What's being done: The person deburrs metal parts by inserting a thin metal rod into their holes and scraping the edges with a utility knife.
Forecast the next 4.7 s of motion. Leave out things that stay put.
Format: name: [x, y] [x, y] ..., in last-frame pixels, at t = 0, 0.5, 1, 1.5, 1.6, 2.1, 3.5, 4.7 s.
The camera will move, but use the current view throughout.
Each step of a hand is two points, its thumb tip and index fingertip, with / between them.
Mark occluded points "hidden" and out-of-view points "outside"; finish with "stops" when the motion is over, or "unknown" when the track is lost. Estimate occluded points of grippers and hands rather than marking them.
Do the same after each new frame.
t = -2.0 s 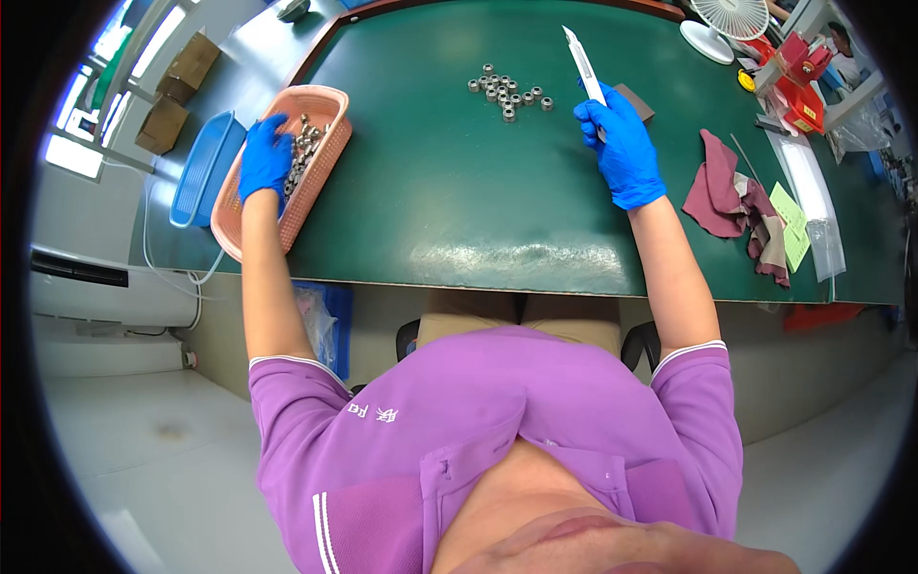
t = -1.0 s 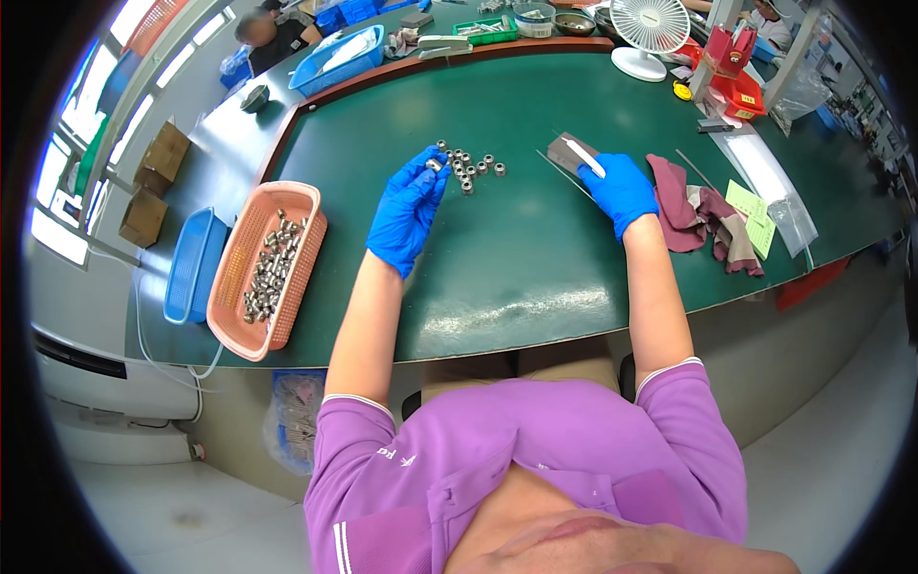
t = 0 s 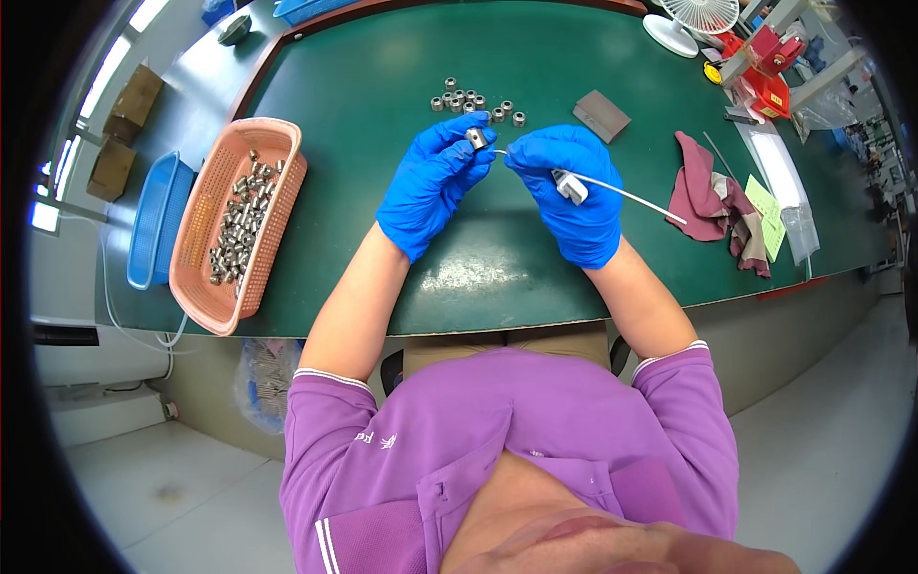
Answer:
white utility knife: [571, 187] [534, 223] [513, 207] [513, 219] [508, 219] [494, 199] [491, 207] [503, 216]
thin metal rod: [595, 182] [575, 214] [564, 208] [561, 220] [558, 219] [549, 201] [541, 214] [551, 215]
right hand: [519, 163]/[520, 151] [512, 192]/[506, 167] [512, 185]/[497, 164] [510, 192]/[495, 170] [509, 191]/[495, 167] [509, 185]/[492, 157] [504, 189]/[486, 162] [506, 183]/[494, 166]

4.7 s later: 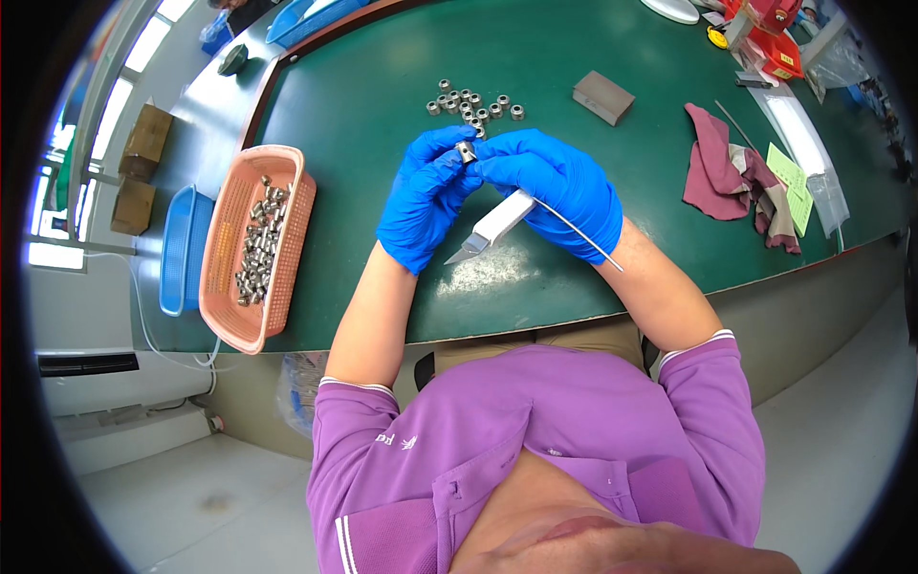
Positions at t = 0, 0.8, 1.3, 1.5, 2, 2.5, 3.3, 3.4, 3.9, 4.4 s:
white utility knife: [502, 220] [505, 215] [541, 141] [581, 129] [569, 167] [568, 163] [525, 200] [514, 202] [518, 213] [511, 205]
thin metal rod: [554, 212] [556, 207] [575, 146] [595, 143] [582, 167] [585, 164] [563, 190] [560, 189] stops
right hand: [502, 184]/[484, 171] [500, 189]/[485, 174] [501, 157]/[496, 138] [514, 139]/[509, 125] [509, 158]/[504, 142] [515, 146]/[507, 139] [503, 185]/[483, 155] [502, 186]/[481, 155] stops

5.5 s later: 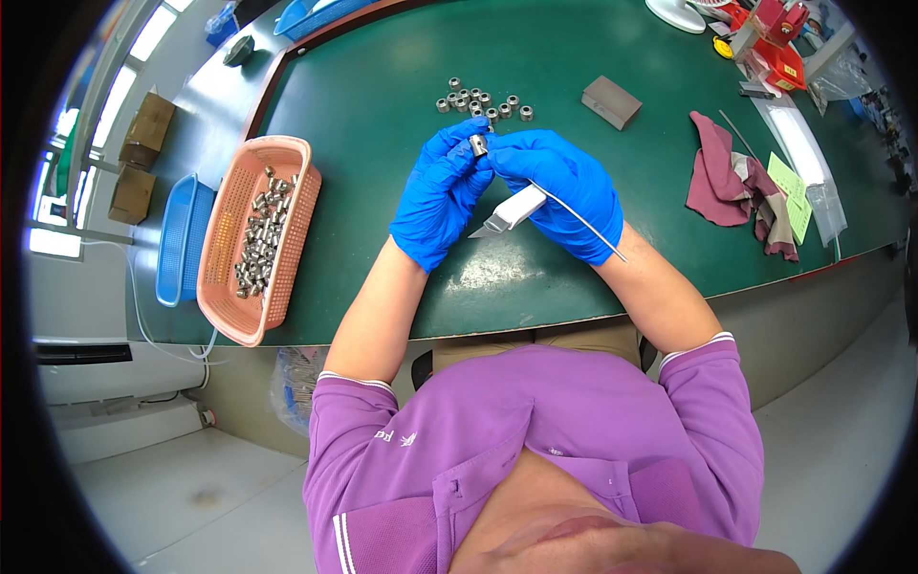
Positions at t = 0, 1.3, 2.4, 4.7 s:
white utility knife: [516, 210] [516, 212] [520, 204] [436, 133]
thin metal rod: [564, 205] [561, 206] [563, 201] [684, 168]
small cylindrical metal part: [478, 145] [476, 143] [475, 145] [387, 108]
left hand: [466, 144]/[476, 121] [460, 141]/[469, 120] [461, 143]/[469, 123] [375, 119]/[383, 93]
right hand: [509, 186]/[491, 162] [509, 183]/[493, 162] [515, 187]/[492, 162] [469, 168]/[449, 131]

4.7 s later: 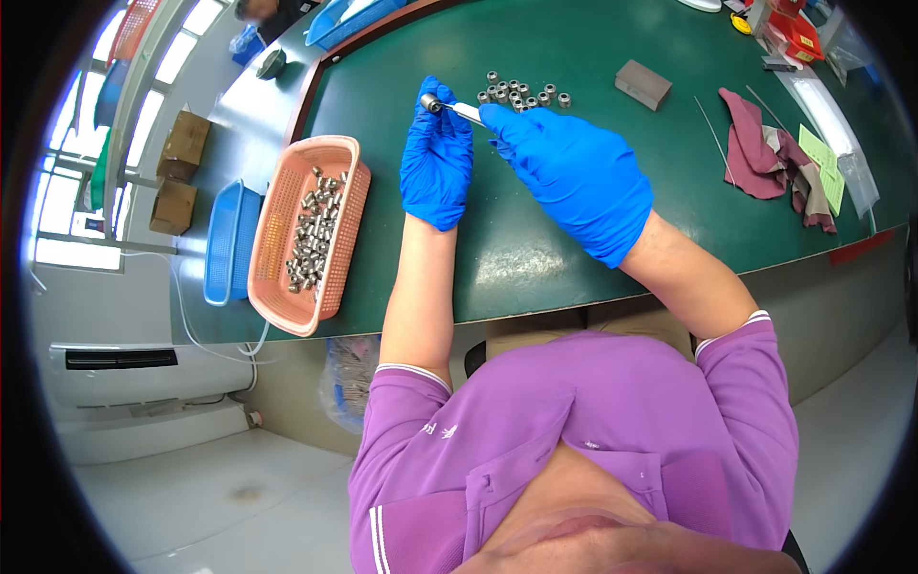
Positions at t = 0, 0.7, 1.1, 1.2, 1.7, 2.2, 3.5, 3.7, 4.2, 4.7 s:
white utility knife: [482, 118] [476, 129] [473, 136] [473, 135] [472, 126] [463, 121] [470, 133] [467, 133] [460, 128] [469, 131]
right hand: [516, 149]/[494, 115] [488, 140]/[486, 125] [479, 148]/[479, 129] [478, 148]/[478, 129] [502, 151]/[487, 126] [509, 153]/[471, 118] [496, 158]/[473, 125] [494, 158]/[469, 124] [501, 157]/[467, 126] [488, 147]/[464, 123]

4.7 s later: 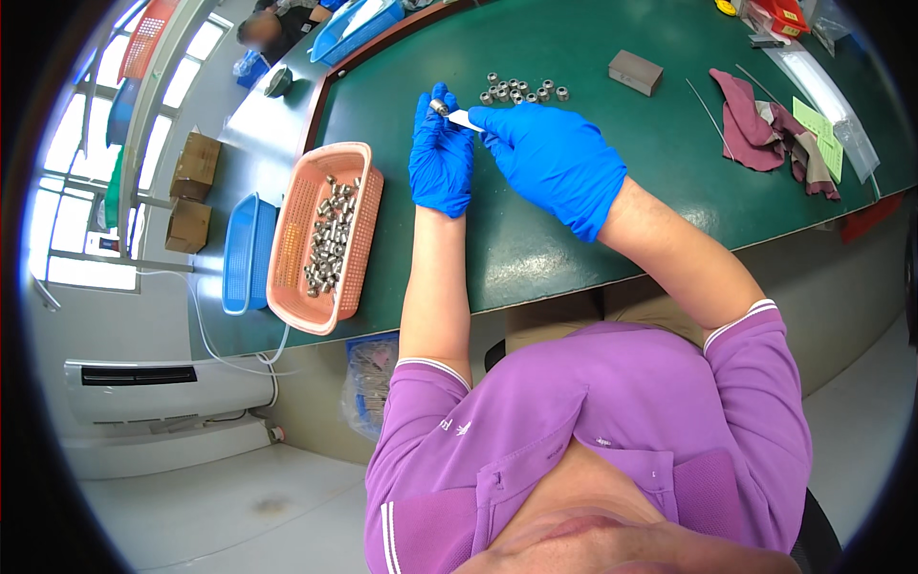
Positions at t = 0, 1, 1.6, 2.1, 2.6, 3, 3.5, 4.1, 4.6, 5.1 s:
white utility knife: [473, 123] [480, 120] [478, 118] [482, 123] [484, 118] [484, 122] [490, 116] [484, 120] [482, 119] [522, 82]
right hand: [492, 136]/[468, 117] [510, 133]/[495, 112] [508, 134]/[492, 116] [504, 136]/[491, 117] [525, 132]/[497, 111] [506, 138]/[491, 118] [533, 134]/[507, 115] [514, 135]/[494, 115] [504, 131]/[491, 114] [537, 98]/[530, 82]

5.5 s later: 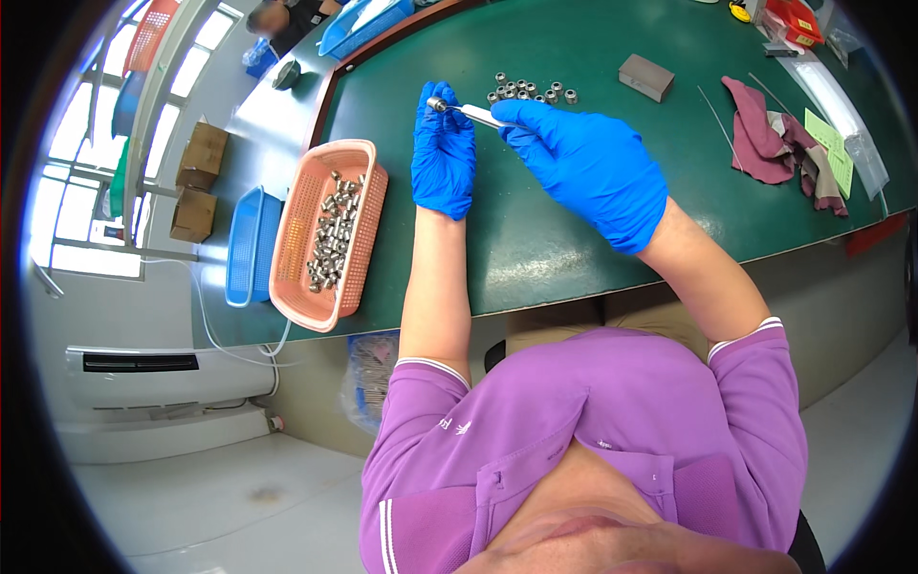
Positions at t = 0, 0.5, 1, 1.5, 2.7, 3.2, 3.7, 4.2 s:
white utility knife: [492, 119] [482, 120] [492, 118] [499, 123] [554, 97] [534, 114] [530, 121] [555, 108]
small cylindrical metal part: [436, 103] [439, 103] [451, 104] [449, 105] [453, 105] [467, 111] [473, 115] [458, 113]
left hand: [426, 110]/[427, 88] [429, 110]/[432, 87] [443, 110]/[440, 89] [442, 112]/[440, 89] [444, 104]/[448, 80] [460, 109]/[449, 83] [467, 114]/[450, 88] [447, 115]/[448, 89]
right hand: [517, 135]/[517, 123] [506, 142]/[499, 124] [517, 127]/[516, 123] [522, 121]/[516, 121] [582, 122]/[572, 94] [573, 140]/[556, 111] [567, 146]/[549, 118] [571, 121]/[566, 100]

